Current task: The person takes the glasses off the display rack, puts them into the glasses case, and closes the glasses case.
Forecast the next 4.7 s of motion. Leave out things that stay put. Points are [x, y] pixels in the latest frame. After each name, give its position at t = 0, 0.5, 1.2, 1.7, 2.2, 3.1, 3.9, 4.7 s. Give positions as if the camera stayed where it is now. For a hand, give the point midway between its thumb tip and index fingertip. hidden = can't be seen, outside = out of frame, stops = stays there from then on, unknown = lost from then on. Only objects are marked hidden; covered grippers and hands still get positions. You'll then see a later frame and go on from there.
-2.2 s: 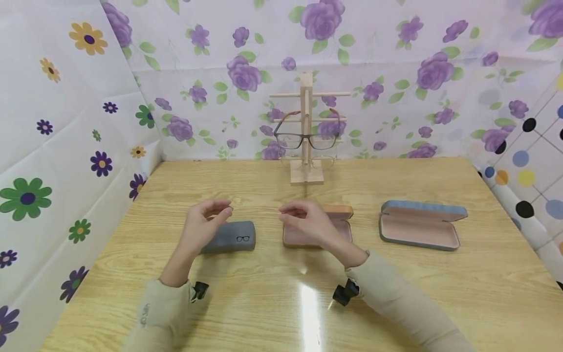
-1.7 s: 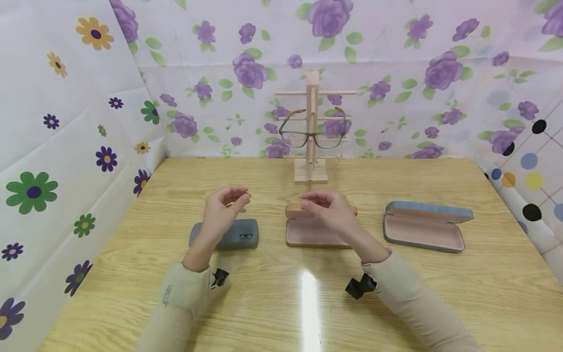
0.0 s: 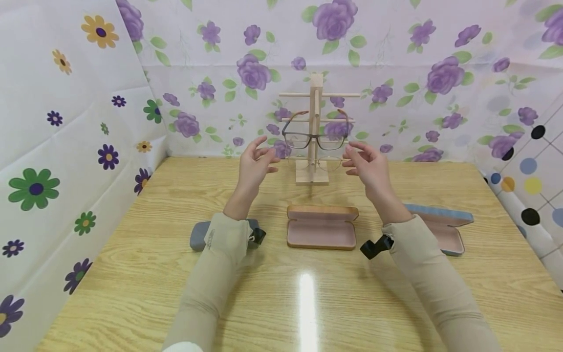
dark-framed glasses with orange temples: [314, 137] [314, 137] [314, 136] [313, 137] [313, 140] [315, 152] [316, 162] [316, 179]
left hand: [268, 144] [277, 131] [280, 129] [278, 128] [276, 132] [275, 143] [275, 152] [274, 164]
right hand: [342, 146] [343, 133] [341, 130] [341, 130] [341, 132] [346, 144] [349, 155] [352, 170]

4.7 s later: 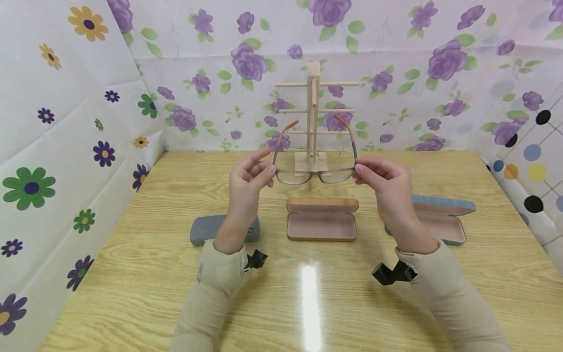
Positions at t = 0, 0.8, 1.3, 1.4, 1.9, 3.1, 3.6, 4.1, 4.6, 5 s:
dark-framed glasses with orange temples: [314, 173] [316, 191] [316, 204] [316, 205] [316, 210] stops
left hand: [271, 159] [272, 173] [275, 182] [276, 183] [286, 189] [289, 190] [291, 192] [292, 194] stops
right hand: [351, 162] [352, 178] [349, 180] [348, 182] [347, 187] stops

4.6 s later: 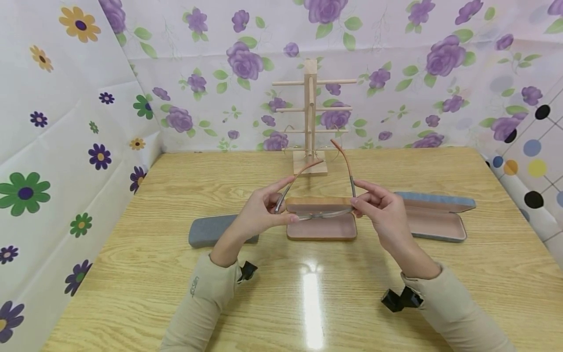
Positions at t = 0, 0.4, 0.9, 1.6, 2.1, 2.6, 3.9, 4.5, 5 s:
left hand: [293, 195] [294, 197] [296, 198] [298, 200] [299, 203] [301, 207] [297, 201] stops

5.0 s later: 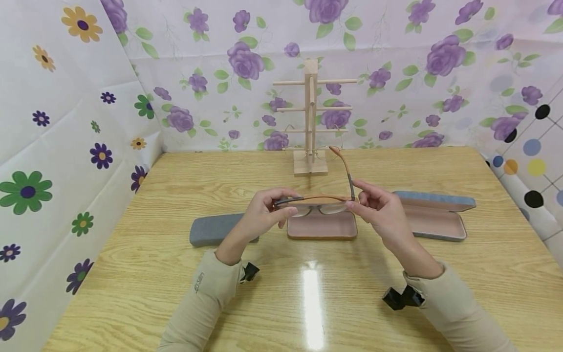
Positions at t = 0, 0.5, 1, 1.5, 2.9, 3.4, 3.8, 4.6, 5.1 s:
left hand: [296, 203] [296, 203] [295, 203] [295, 203] [294, 201] [286, 190] [287, 192] [286, 200] [287, 204]
right hand: [345, 191] [345, 191] [343, 193] [340, 194] [337, 198] [335, 199] [334, 202] [338, 202] [344, 205]

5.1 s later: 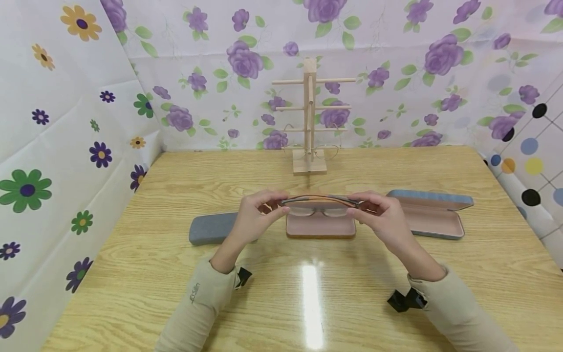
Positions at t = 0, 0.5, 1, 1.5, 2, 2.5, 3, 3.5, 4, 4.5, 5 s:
dark-framed glasses with orange temples: [318, 206] [322, 213] [322, 216] [322, 218] [322, 221] stops
left hand: [286, 202] [287, 209] [289, 213] [291, 215] [291, 216] [292, 217] [292, 215] [287, 213] [287, 191] [293, 195] [294, 199]
right hand: [343, 203] [347, 206] [346, 210] [344, 212] [342, 215] [342, 216] [344, 217] [348, 215] [350, 192] [346, 194] [345, 198]

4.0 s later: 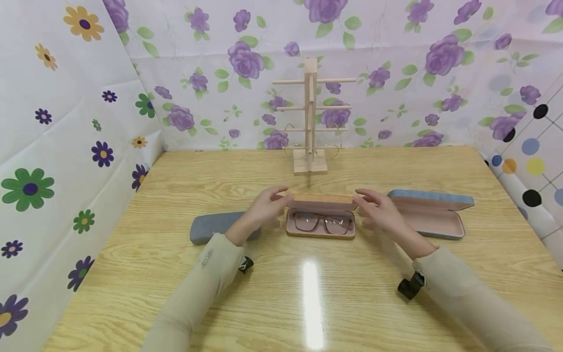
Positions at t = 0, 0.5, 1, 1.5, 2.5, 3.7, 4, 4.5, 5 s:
left hand: [288, 191] [293, 195] [294, 199] [294, 203] [294, 209] [279, 198] [274, 187] [271, 166] [271, 152]
right hand: [350, 192] [346, 194] [345, 198] [345, 201] [345, 206] [353, 194] [352, 181] [348, 162] [343, 151]

